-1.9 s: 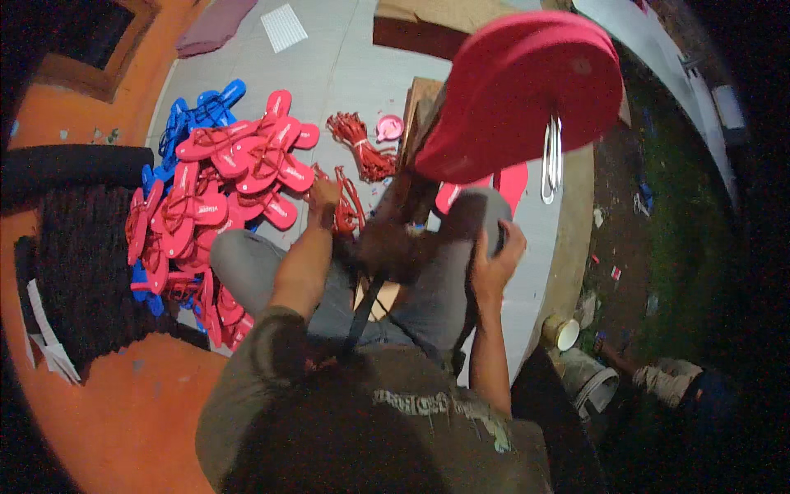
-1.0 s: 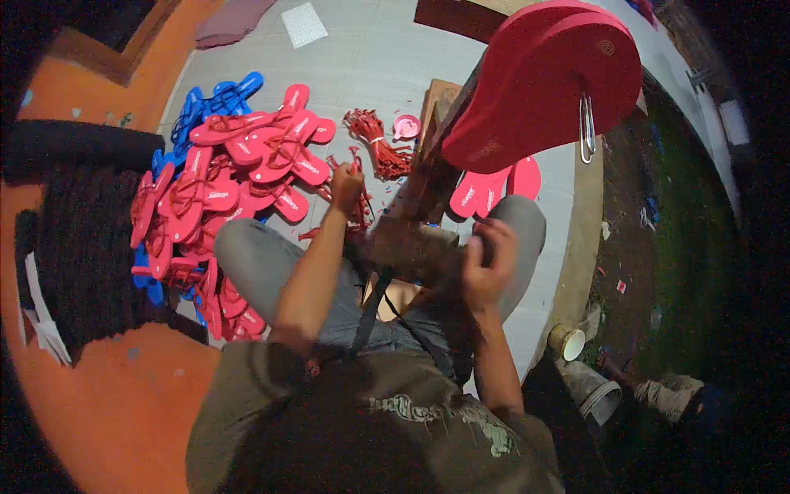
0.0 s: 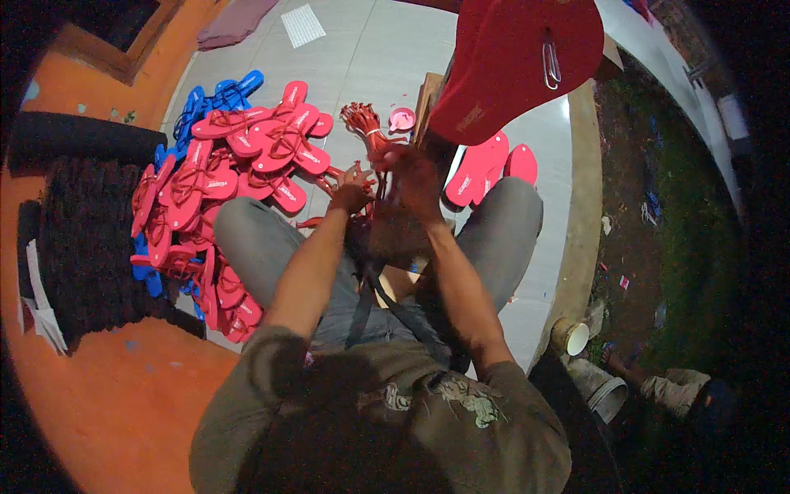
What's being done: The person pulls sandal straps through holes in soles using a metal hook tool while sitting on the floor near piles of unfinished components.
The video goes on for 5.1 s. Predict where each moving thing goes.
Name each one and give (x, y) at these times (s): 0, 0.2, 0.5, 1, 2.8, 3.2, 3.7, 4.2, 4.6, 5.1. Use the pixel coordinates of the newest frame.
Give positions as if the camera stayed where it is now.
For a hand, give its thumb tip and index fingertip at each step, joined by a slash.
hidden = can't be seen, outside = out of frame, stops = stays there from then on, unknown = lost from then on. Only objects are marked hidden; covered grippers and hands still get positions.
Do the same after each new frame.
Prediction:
pink sandal sole: (518, 62) (518, 62) (518, 62) (518, 62) (518, 62) (518, 62) (518, 62) (518, 62) (518, 62) (542, 80)
red sandal strap: (380, 179) (386, 209) (410, 212) (439, 288) (432, 247) (432, 249) (503, 226) (543, 147) (571, 102) (561, 103)
left hand: (374, 189)/(372, 170) (374, 189)/(376, 173) (401, 179)/(407, 159) (381, 153)/(378, 153) (440, 214)/(438, 229) (443, 223)/(438, 233) (452, 244)/(454, 225) (431, 205)/(418, 202) (428, 198)/(416, 201) (442, 111)/(437, 113)
right hand: (394, 160)/(386, 157) (401, 170)/(395, 171) (418, 170)/(417, 168) (448, 255)/(437, 264) (462, 218)/(450, 212) (453, 219)/(445, 211) (528, 187)/(510, 178) (558, 127)/(535, 138) (599, 91)/(595, 80) (573, 66)/(578, 51)

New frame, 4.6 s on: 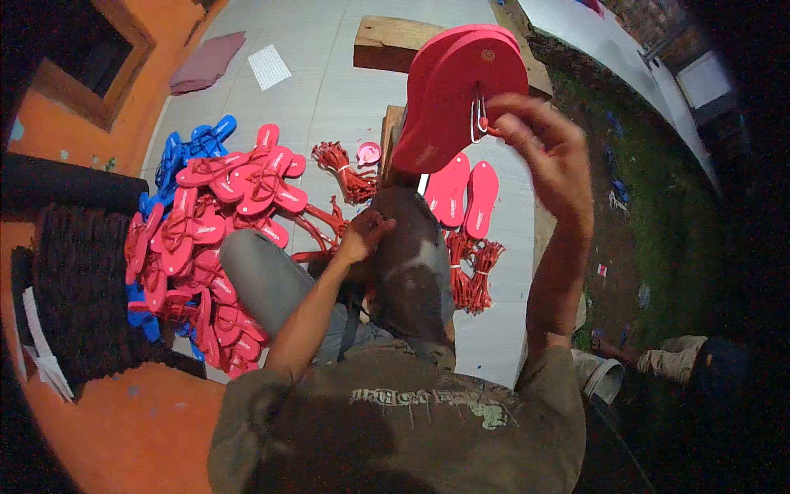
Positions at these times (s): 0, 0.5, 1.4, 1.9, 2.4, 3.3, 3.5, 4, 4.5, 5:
pink sandal sole: (459, 101) (463, 112) (482, 165) (459, 261) (463, 217) (434, 246) (448, 245) (453, 245) (460, 218) (468, 89)
red sandal strap: (491, 127) (482, 130) (482, 130) (481, 231) (463, 254) hidden hidden hidden hidden (380, 224)
left hand: (388, 225)/(378, 229) (384, 155)/(381, 155) (485, 128)/(476, 120) (479, 242)/(463, 194) (462, 283)/(448, 280) (432, 225)/(437, 196) (440, 214)/(451, 193) (446, 212)/(457, 187) (445, 194)/(453, 171) (464, 112)/(415, 65)
right hand: (512, 114)/(511, 103) (489, 96)/(495, 78) (502, 155)/(507, 138) (488, 282)/(492, 252) (483, 234)/(503, 210) (475, 217)/(461, 196) (479, 212)/(468, 197) (482, 207)/(475, 201) (469, 209)/(484, 173) (491, 120)/(495, 127)

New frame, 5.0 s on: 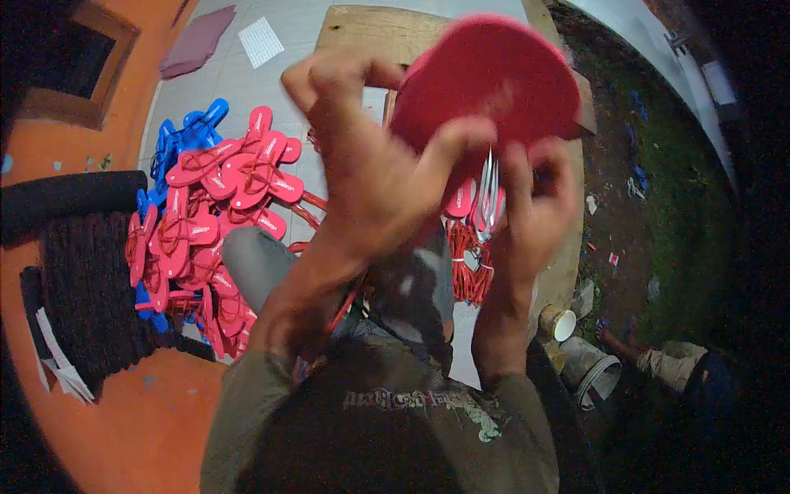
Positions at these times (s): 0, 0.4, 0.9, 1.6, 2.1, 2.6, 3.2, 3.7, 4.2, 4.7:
pink sandal sole: (481, 99) (446, 113) (446, 113) (446, 113) (446, 113) (455, 110) (468, 112) (466, 109) (448, 134) (455, 293)
red sandal strap: (346, 303) (392, 200) (413, 227) (405, 245) (405, 210) (419, 242) (477, 248) (464, 240) (368, 162) (374, 324)
left hand: (471, 140)/(400, 77) (398, 196)/(389, 182) (388, 241)/(389, 238) (381, 273)/(390, 255) (260, 133)/(303, 141) (415, 72)/(407, 45) (536, 114)/(484, 60) (525, 96)/(475, 57) (438, 94)/(471, 93) (411, 377)/(431, 326)
right hand: (508, 147)/(512, 154) (397, 214)/(399, 203) (427, 280)/(422, 265) (398, 274)/(397, 257) (534, 242)/(532, 229) (493, 177)/(490, 160) (485, 217)/(456, 204) (485, 196)/(460, 220) (526, 138)/(507, 124) (459, 336)/(468, 321)

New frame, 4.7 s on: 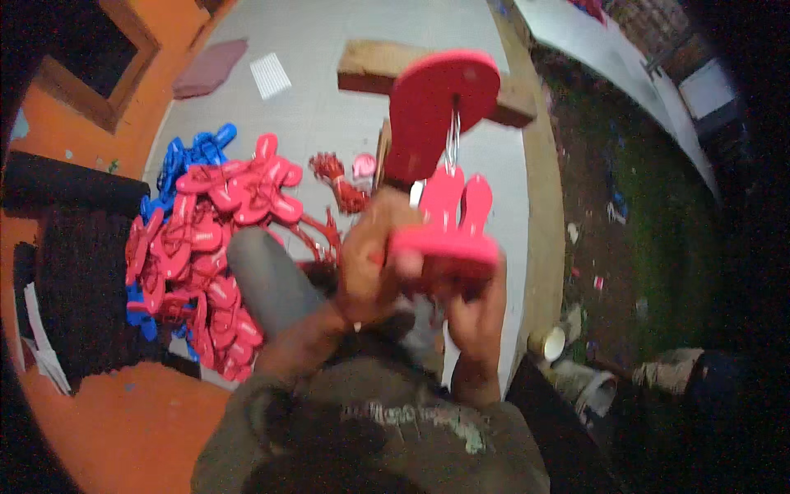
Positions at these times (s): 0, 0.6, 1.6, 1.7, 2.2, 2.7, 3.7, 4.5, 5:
pink sandal sole: (444, 257) (461, 237) (465, 127) (463, 126) (475, 116) (472, 129) (462, 115) (437, 201) (433, 217)
red sandal strap: (375, 258) hidden (388, 164) (385, 171) (440, 173) (450, 172) hidden (419, 227) (419, 231)
left hand: (411, 281)/(425, 247) (433, 217)/(433, 187) (348, 140)/(361, 132) (350, 134)/(362, 129) (444, 172)/(431, 177) (432, 123)/(422, 131) (445, 68)/(444, 64) (416, 204)/(407, 210) (419, 237)/(409, 241)
right hand: (451, 280)/(458, 266) (460, 231)/(477, 212) (472, 113)/(488, 95) (470, 110)/(486, 92) (467, 117)/(482, 94) (466, 130)/(476, 98) (477, 122)/(485, 91) (436, 182)/(443, 170) (440, 202)/(444, 198)

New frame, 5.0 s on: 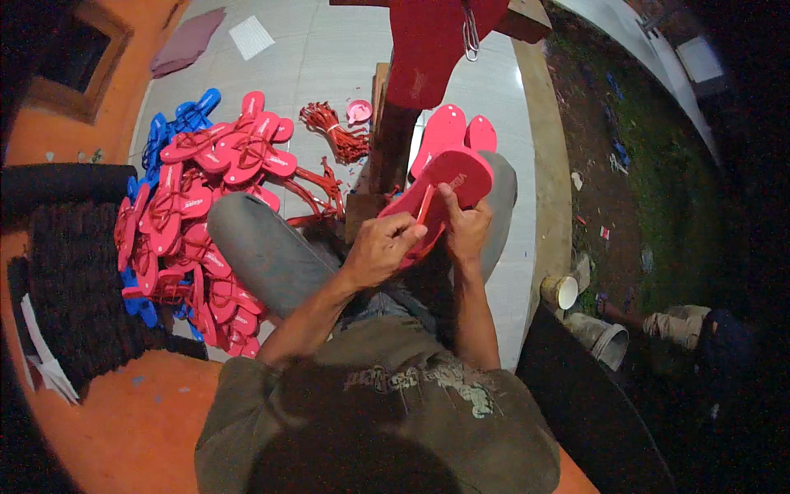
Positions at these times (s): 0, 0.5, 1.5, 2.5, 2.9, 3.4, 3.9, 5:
pink sandal sole: (434, 204) (369, 183) (305, 188) (360, 209) stops
pink sandal sole: (438, 37) (438, 37) (438, 37) (438, 37) (441, 22) (447, 16) (453, 45) (462, 61)
red sandal strap: (421, 222) (366, 197) (312, 197) hidden hidden hidden hidden hidden
red sandal strap: hidden hidden (382, 226) (391, 163) (457, 79) (464, 69) (320, 6) (392, 68)
left hand: (422, 231)/(410, 233) (311, 188)/(321, 181) (283, 165)/(273, 165) (389, 128)/(393, 126) (446, 89)/(450, 70) (455, 90)/(456, 80) outside (455, 68)/(410, 54)
right hand: (442, 188)/(446, 181) (418, 187)/(410, 203) (384, 205)/(392, 195) (402, 174)/(406, 170) outside outside (485, 0)/(477, 9) (479, 76)/(482, 54)

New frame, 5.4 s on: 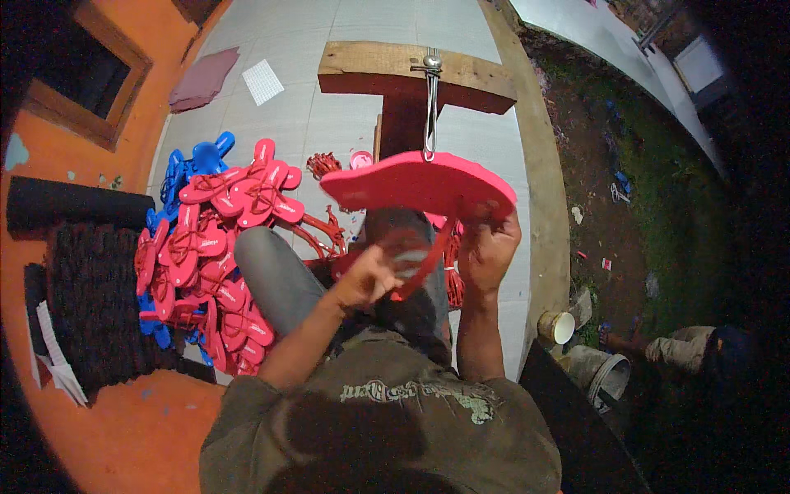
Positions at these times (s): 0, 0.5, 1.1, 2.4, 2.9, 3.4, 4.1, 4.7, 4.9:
pink sandal sole: (422, 188) (390, 208) (402, 210) (411, 116) (411, 116) (411, 116) (422, 104) (426, 132) (411, 129)
red sandal strap: (426, 262) hidden hidden (384, 233) (372, 200) (362, 188) (399, 195) (384, 93) (368, 88)
left hand: (386, 248)/(408, 237) (377, 218)/(378, 193) (390, 213)/(397, 189) (384, 220)/(387, 215) (288, 223)/(338, 210) (355, 82)/(356, 67) (443, 54)/(431, 61) (416, 74)/(430, 88) (405, 85)/(405, 92)
right hand: (461, 210)/(473, 190) (407, 226)/(414, 197) (443, 220)/(437, 193) (384, 250)/(384, 249) (475, 254)/(473, 244) (455, 158)/(450, 157) (448, 187)/(423, 190) (470, 122)/(473, 110) (446, 106)/(437, 103)

